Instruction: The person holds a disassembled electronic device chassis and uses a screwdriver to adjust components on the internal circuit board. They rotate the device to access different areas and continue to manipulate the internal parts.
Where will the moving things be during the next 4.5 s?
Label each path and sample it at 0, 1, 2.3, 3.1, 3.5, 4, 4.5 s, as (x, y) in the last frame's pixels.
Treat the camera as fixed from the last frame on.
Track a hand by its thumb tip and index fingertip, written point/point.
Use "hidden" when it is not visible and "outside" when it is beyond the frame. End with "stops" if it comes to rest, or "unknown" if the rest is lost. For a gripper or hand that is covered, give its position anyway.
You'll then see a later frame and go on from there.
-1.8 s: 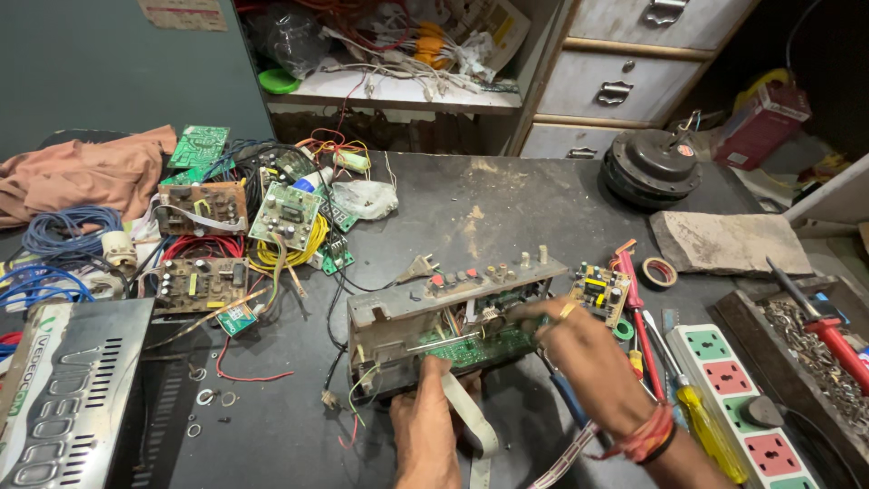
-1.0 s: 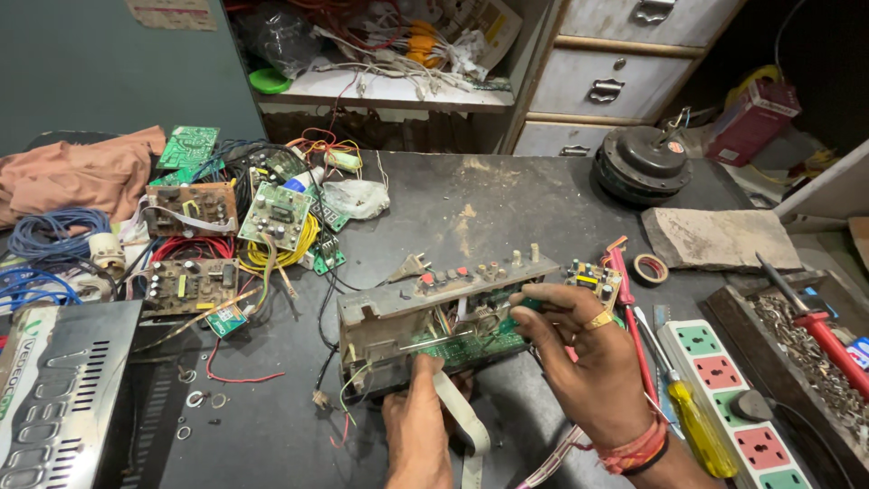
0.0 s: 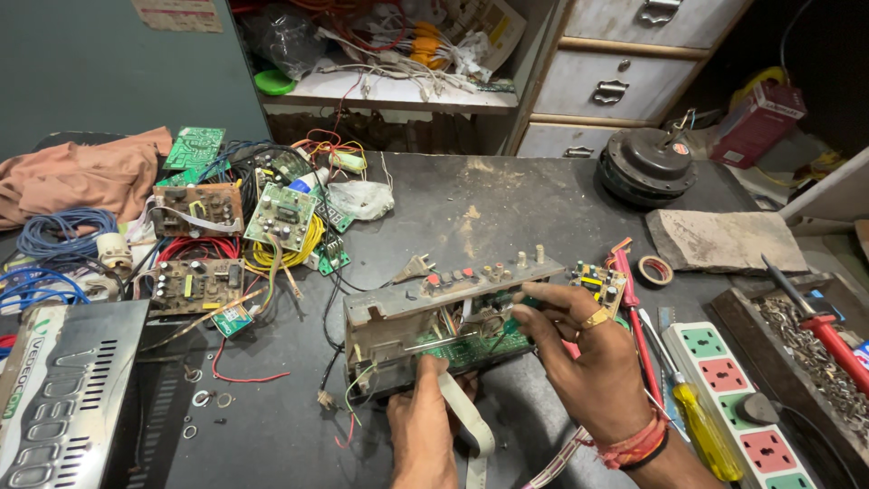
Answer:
green-handled screwdriver: (517, 299) (505, 301) hidden hidden hidden (583, 355) (529, 367)
right hand: (522, 319)/(528, 290) (511, 318)/(511, 282) (505, 327)/(505, 272) (504, 321)/(507, 267) (510, 332)/(508, 279) (553, 362)/(558, 354) (508, 374)/(507, 362)

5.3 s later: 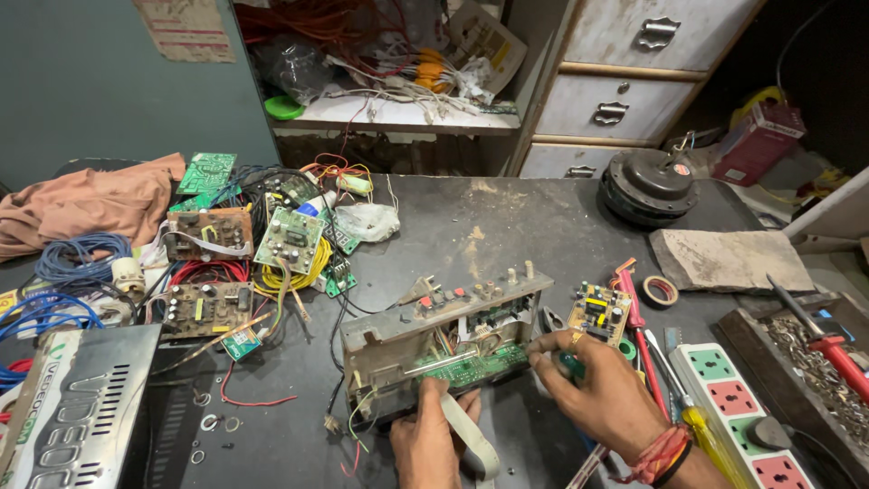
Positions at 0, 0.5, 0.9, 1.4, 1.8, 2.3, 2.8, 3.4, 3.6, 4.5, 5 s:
green-handled screwdriver: (568, 363) (565, 364) (568, 364) (553, 373) (547, 368) (555, 368) (566, 357) (553, 369) (553, 371) (560, 371) (548, 378)

